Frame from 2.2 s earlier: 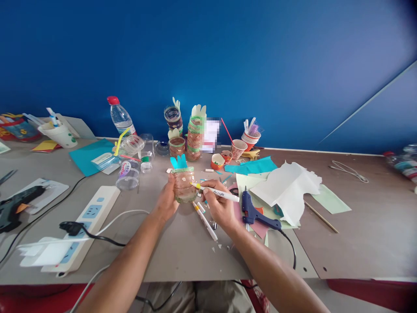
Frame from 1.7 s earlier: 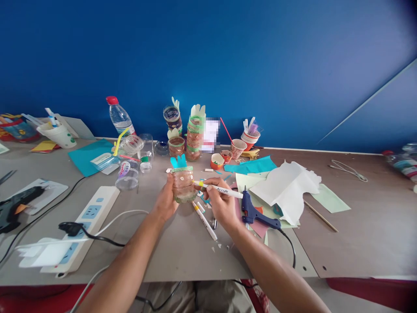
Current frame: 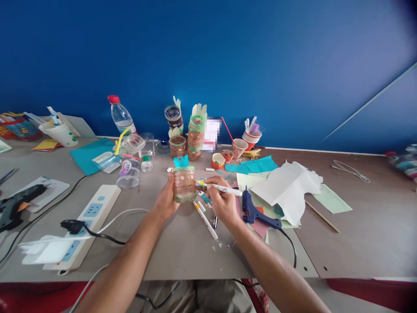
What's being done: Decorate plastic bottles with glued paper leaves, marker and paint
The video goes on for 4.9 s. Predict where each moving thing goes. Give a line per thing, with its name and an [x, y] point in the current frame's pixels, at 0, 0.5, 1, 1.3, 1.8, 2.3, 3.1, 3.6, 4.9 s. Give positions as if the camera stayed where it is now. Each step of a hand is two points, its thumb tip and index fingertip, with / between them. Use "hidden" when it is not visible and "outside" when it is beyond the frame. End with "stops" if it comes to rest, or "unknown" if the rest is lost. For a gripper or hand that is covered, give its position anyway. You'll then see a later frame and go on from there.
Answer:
white acrylic marker with yellow tip: [220, 188] [223, 188] [218, 195] [214, 196] [214, 196] [217, 192] [222, 188] [216, 197] [216, 208]
right hand: [208, 185]/[204, 186] [211, 184]/[206, 185] [204, 190]/[198, 188] [203, 191]/[196, 190] [203, 192]/[197, 191] [207, 189]/[201, 189] [214, 182]/[207, 174] [205, 189]/[196, 188] [205, 202]/[193, 192]

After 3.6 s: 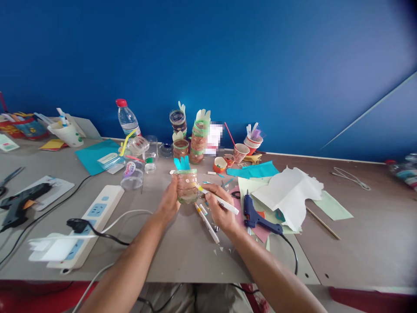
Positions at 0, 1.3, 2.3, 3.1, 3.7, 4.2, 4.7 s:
white acrylic marker with yellow tip: [219, 200] [220, 210] [216, 205] [222, 202] [222, 190] stops
right hand: [208, 192]/[199, 191] [209, 204]/[197, 194] [206, 197]/[198, 197] [212, 193]/[203, 193] [214, 187]/[214, 175] unknown

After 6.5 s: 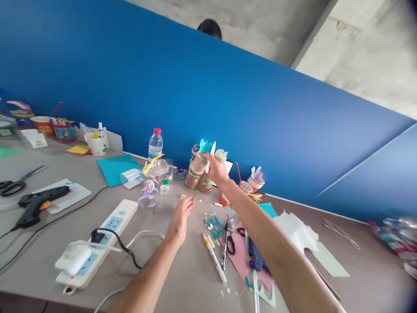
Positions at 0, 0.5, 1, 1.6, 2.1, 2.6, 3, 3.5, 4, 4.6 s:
white acrylic marker with yellow tip: [210, 157] hidden hidden [206, 165] [220, 184] [234, 230] [238, 230] [241, 230] [246, 226] [223, 228]
left hand: [181, 196]/[193, 197] [184, 198]/[194, 198] [185, 197]/[195, 199] [185, 197]/[194, 198] [193, 201]/[195, 202] [197, 203]/[198, 204] [197, 202]/[199, 206] [188, 201]/[185, 197] [200, 207]/[201, 209] [214, 223]/[213, 217]

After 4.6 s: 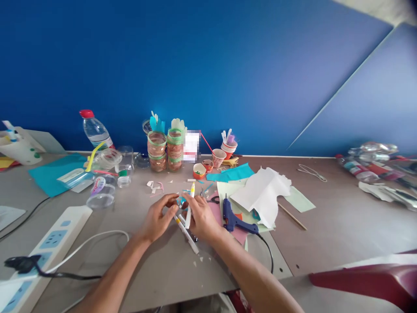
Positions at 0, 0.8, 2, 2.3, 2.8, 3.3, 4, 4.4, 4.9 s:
white acrylic marker with yellow tip: [190, 206] [166, 184] [179, 195] [179, 196] [181, 196] [182, 199] [188, 188] [170, 198] [172, 195]
white marker cap: hidden hidden [206, 189] [205, 190] [201, 193] [194, 197] [204, 193] [184, 208] [184, 205]
left hand: [177, 205]/[179, 198] [164, 195]/[163, 192] [170, 200]/[172, 198] [169, 199]/[172, 198] [169, 199]/[172, 198] [168, 201]/[174, 202] [151, 192]/[159, 187] [150, 190]/[156, 186] [141, 193]/[141, 184]
right hand: [189, 213]/[181, 193] [181, 219]/[184, 219] [206, 191]/[202, 189] [204, 192]/[201, 190] [198, 195]/[196, 194] [196, 194]/[196, 199] [202, 192]/[199, 189] [194, 197]/[186, 190] [172, 183]/[165, 181]

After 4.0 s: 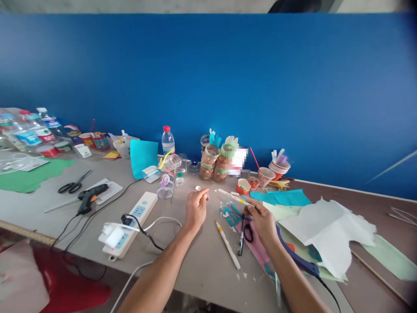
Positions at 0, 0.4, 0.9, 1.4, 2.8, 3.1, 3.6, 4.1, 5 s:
white acrylic marker with yellow tip: [233, 197] [217, 202] [219, 199] hidden hidden hidden hidden [244, 199] [244, 199]
white marker cap: [250, 205] [228, 215] [230, 212] hidden hidden hidden hidden [237, 208] hidden
clear ribbed plastic bottle section: [172, 163] [172, 163] [172, 163] [171, 164] [226, 200] [230, 197] [235, 196] [252, 190] [240, 193]
yellow strip: [164, 159] [164, 159] [164, 159] [164, 159] [218, 192] [206, 191] [197, 195] [184, 187] hidden
thin red strip: hidden hidden hidden hidden [232, 206] [233, 211] [237, 211] [259, 201] [247, 206]
left hand: [202, 192]/[207, 190] [202, 190]/[205, 188] [196, 191]/[195, 184] [192, 195]/[189, 183] [223, 207]/[214, 190] [215, 199]/[215, 196] [217, 200]/[216, 197] [203, 193]/[206, 192] [238, 234]/[238, 238]
right hand: [246, 204]/[243, 201] [237, 207]/[229, 199] [219, 189]/[212, 186] [180, 164]/[175, 161] [241, 201]/[234, 197] [244, 200]/[237, 197] [248, 196]/[244, 195] [266, 191]/[266, 192] [258, 192]/[256, 190]

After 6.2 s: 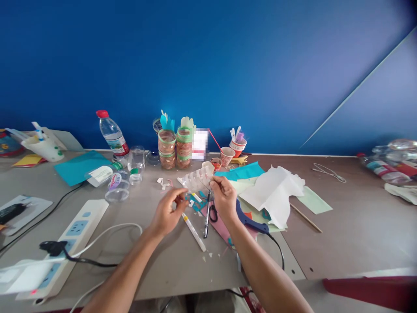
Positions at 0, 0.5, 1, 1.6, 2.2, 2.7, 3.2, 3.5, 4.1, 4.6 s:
clear ribbed plastic bottle section: [197, 179] [192, 185] [201, 177] [191, 200] [185, 199] [182, 194] [179, 194] [186, 199] [184, 200] [161, 183]
thin translucent string: hidden hidden hidden [260, 281] [257, 285] [257, 283] [256, 289] [255, 288] [258, 287] [262, 283]
left hand: [188, 201]/[189, 193] [177, 193]/[179, 195] [184, 212]/[182, 218] [184, 201]/[188, 188] [181, 197]/[179, 185] [177, 195]/[176, 182] [175, 193]/[175, 182] [181, 198]/[182, 185] [178, 195]/[179, 185] [151, 183]/[160, 179]
right hand: [212, 182]/[209, 181] [199, 192]/[193, 194] [218, 178]/[216, 176] [202, 190]/[197, 186] [199, 197]/[195, 185] [203, 186]/[199, 180] [210, 181]/[208, 184] [202, 185]/[200, 184] [205, 184]/[206, 188] [224, 209]/[203, 217]

